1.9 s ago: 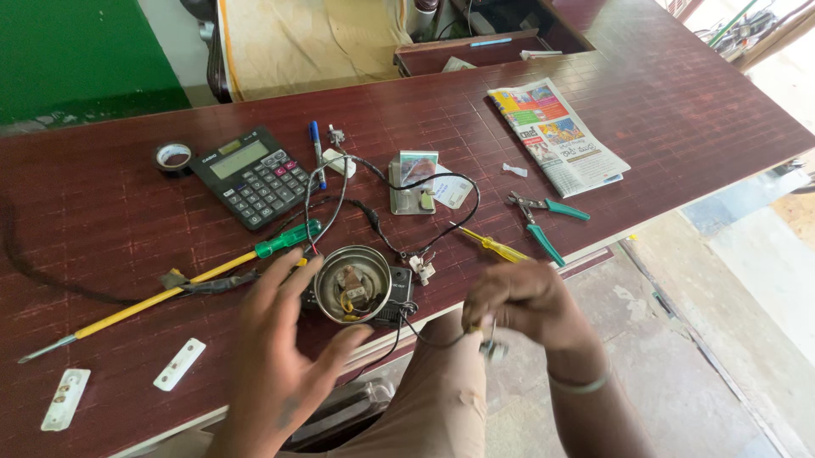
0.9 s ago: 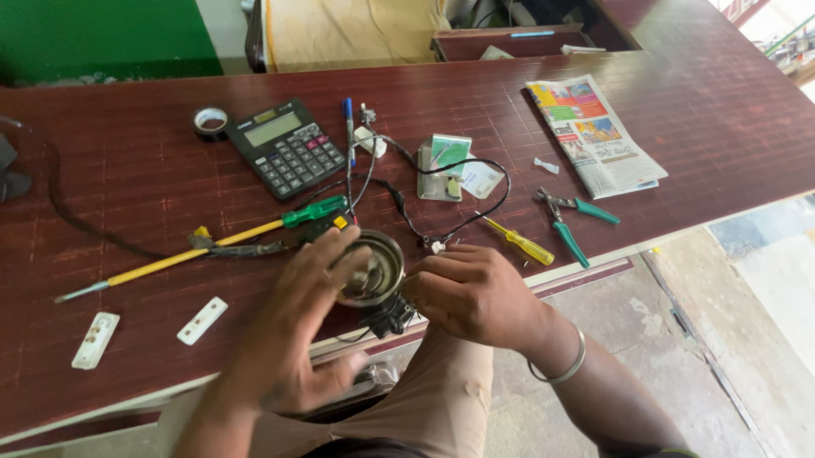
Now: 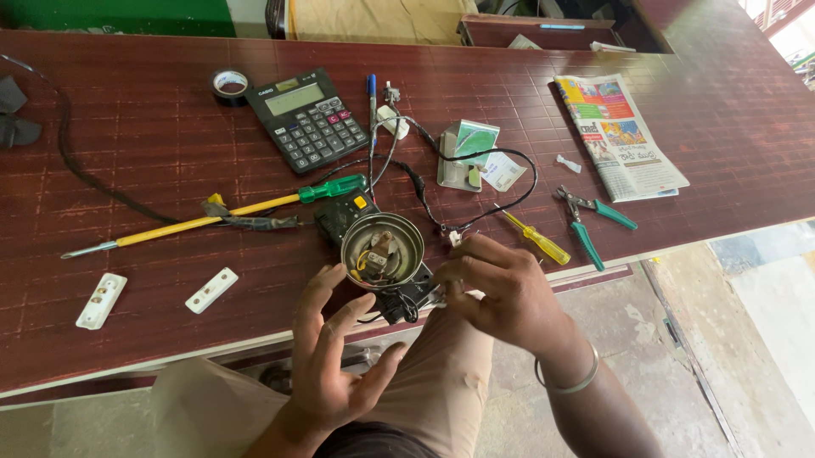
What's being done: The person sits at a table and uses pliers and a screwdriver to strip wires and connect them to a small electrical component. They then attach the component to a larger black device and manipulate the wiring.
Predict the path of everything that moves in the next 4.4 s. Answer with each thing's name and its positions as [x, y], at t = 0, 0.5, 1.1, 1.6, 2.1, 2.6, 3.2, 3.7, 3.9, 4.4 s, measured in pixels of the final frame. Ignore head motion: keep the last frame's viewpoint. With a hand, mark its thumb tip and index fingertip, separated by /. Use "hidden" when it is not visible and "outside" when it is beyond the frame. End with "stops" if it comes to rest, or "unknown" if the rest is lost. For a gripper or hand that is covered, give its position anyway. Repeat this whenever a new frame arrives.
small metal switch with short wires: hidden [448, 281] hidden hidden hidden [493, 302] [360, 410] [342, 411] stops
black box device with yellow button: [376, 258] [384, 261] [388, 284] [389, 304] [393, 257] [375, 245] stops
round steel bowl with electrical parts: [382, 251] [385, 252] [375, 269] [375, 292] [394, 250] [381, 240] stops
thin black wire leads: [423, 298] [435, 294] [391, 307] [383, 317] [450, 261] [455, 290] [362, 337] [351, 347] [360, 344] [352, 337]
left hand: [402, 346]/[368, 293] [409, 297]/[375, 227] [353, 300]/[340, 248] [333, 297]/[338, 280] [411, 298]/[369, 211] [368, 299]/[341, 240] [374, 444]/[374, 393] [352, 418]/[343, 394] [339, 416]/[339, 392] [338, 412]/[336, 390]
right hand: [452, 287]/[440, 277] [460, 285]/[442, 276] [357, 265]/[320, 243] [361, 286]/[337, 269] [482, 241]/[471, 234] [495, 288]/[498, 280] [385, 415]/[388, 399] [375, 392]/[357, 389] [363, 407]/[366, 402] [362, 413]/[377, 398]

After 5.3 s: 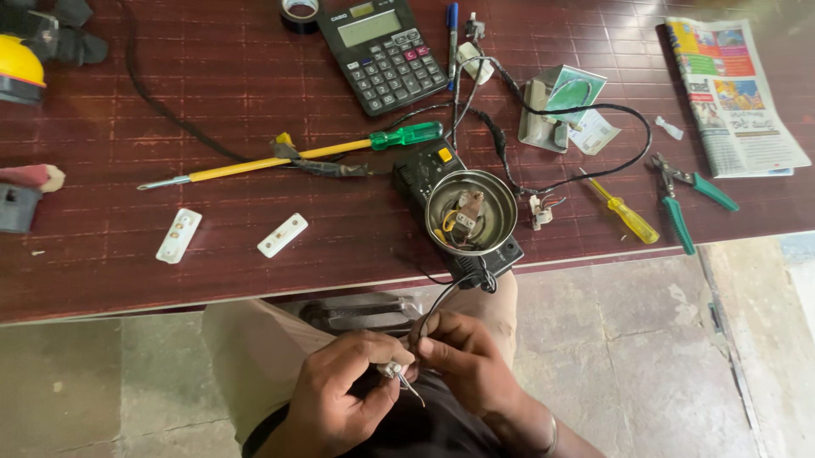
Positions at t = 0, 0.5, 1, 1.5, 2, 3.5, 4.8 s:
small metal switch with short wires: [393, 370] [340, 358] [354, 367] [357, 384] [342, 351] [350, 351] [342, 348]
thin black wire leads: [436, 305] [436, 300] [464, 322] stops
left hand: [398, 375]/[403, 356] [354, 368]/[352, 342] [363, 379]/[359, 347] [367, 396]/[365, 376] [354, 365]/[354, 346] [364, 363]/[360, 343] [358, 356]/[354, 338]
right hand: [424, 340]/[414, 343] [439, 319]/[415, 333] [374, 376]/[377, 351] [402, 388]/[399, 390] [391, 382]/[399, 343] [384, 342]/[388, 349] [382, 338]/[387, 346]

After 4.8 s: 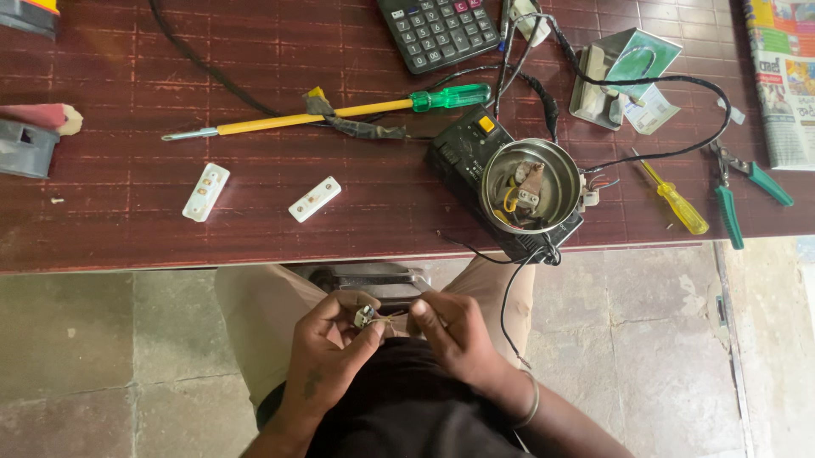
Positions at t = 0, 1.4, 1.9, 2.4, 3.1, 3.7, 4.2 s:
small metal switch with short wires: [365, 317] [374, 327] [371, 321] [372, 339] [383, 340] [384, 324] [390, 323]
left hand: [383, 326]/[378, 307] [372, 340]/[369, 317] [373, 336]/[372, 308] [372, 351]/[382, 330] [373, 340]/[385, 322] [370, 342]/[374, 325] [364, 346]/[372, 321]
right hand: [408, 309]/[412, 317] [386, 346]/[399, 329] [397, 338]/[403, 310] [401, 321]/[404, 323] [404, 333]/[406, 317] [401, 337]/[405, 325] [429, 332]/[432, 318]

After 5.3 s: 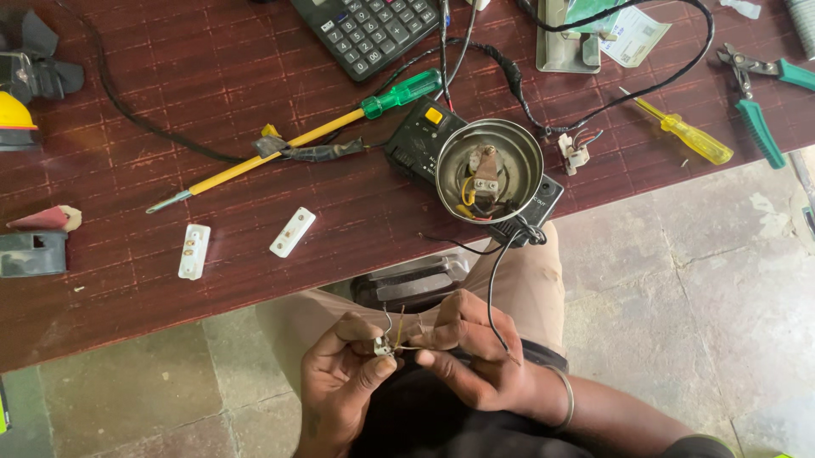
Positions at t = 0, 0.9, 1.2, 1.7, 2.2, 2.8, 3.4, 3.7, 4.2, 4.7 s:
small metal switch with short wires: [383, 346] [381, 335] [380, 338] [379, 342] [376, 330] stops
left hand: [388, 360]/[379, 338] [379, 346]/[375, 318] [380, 350]/[373, 321] [379, 356]/[373, 328] [378, 348]/[371, 314] [380, 344]/[383, 319] stops
right hand: [417, 362]/[421, 342] [417, 359]/[425, 339] [416, 366]/[425, 347] [410, 375]/[421, 352] [427, 343]/[430, 342] [422, 335]/[432, 331] [429, 330]/[441, 342] [429, 344]/[444, 343] [429, 338]/[436, 339] [428, 341]/[433, 343]

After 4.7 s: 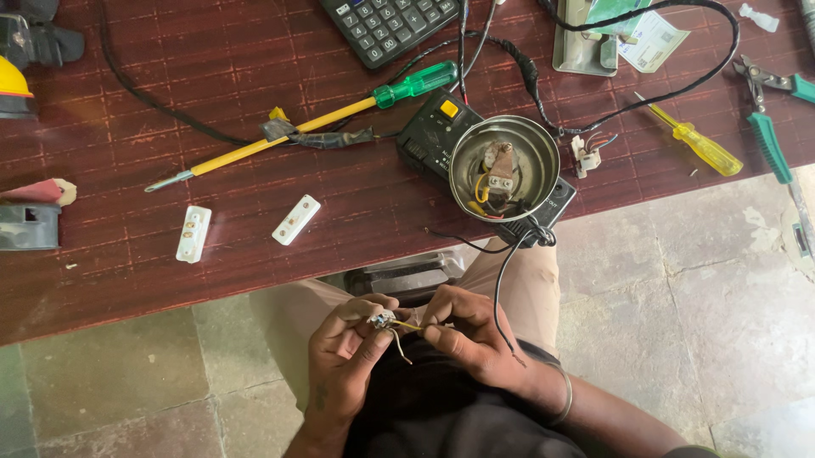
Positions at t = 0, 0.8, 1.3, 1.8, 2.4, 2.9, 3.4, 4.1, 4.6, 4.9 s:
small metal switch with short wires: [382, 319] [389, 330] [389, 319] [377, 276] [374, 219] stops
thin black wire leads: [497, 285] [497, 285] [497, 285] [497, 285] [497, 285] [500, 274] [488, 263] [523, 253] [601, 215] [575, 250]
left hand: [385, 334]/[381, 307] [401, 346]/[384, 321] [405, 330]/[395, 308] [391, 287]/[378, 260] [406, 287]/[393, 245] [501, 290]/[490, 285] [492, 268]/[481, 262] [562, 280]/[517, 159] [534, 227]/[494, 110] [523, 225]/[494, 107]
right hand: [432, 335]/[437, 337] [430, 315]/[428, 316] [437, 313]/[434, 312] [465, 321]/[478, 319] [561, 242]/[566, 215] [562, 243]/[556, 217] [560, 238]/[545, 214] [569, 217]/[584, 208] [597, 222]/[589, 194] [588, 219]/[570, 215]

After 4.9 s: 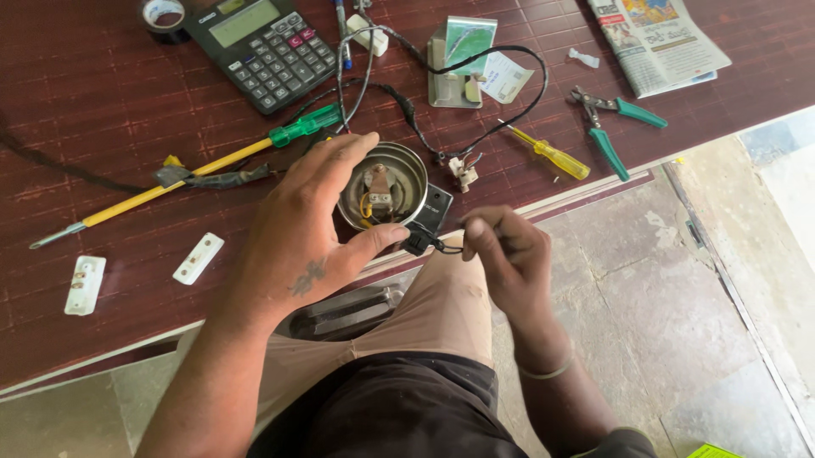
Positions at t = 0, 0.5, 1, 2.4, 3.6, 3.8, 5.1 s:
thin black wire leads: [456, 249] [469, 266] [458, 257] [375, 307] [380, 308] [371, 316] [352, 372]
left hand: [406, 233]/[367, 137] [388, 241]/[380, 132] [406, 240]/[413, 149] [273, 342]/[272, 328] [293, 358]/[284, 347] [312, 385]/[297, 370] [338, 404]/[324, 393]
right hand: [477, 226]/[465, 225] [499, 263]/[478, 256] [470, 243]/[464, 236] [421, 383]/[398, 377] [480, 346]/[471, 315] [372, 375]/[360, 328] [384, 381]/[381, 358]

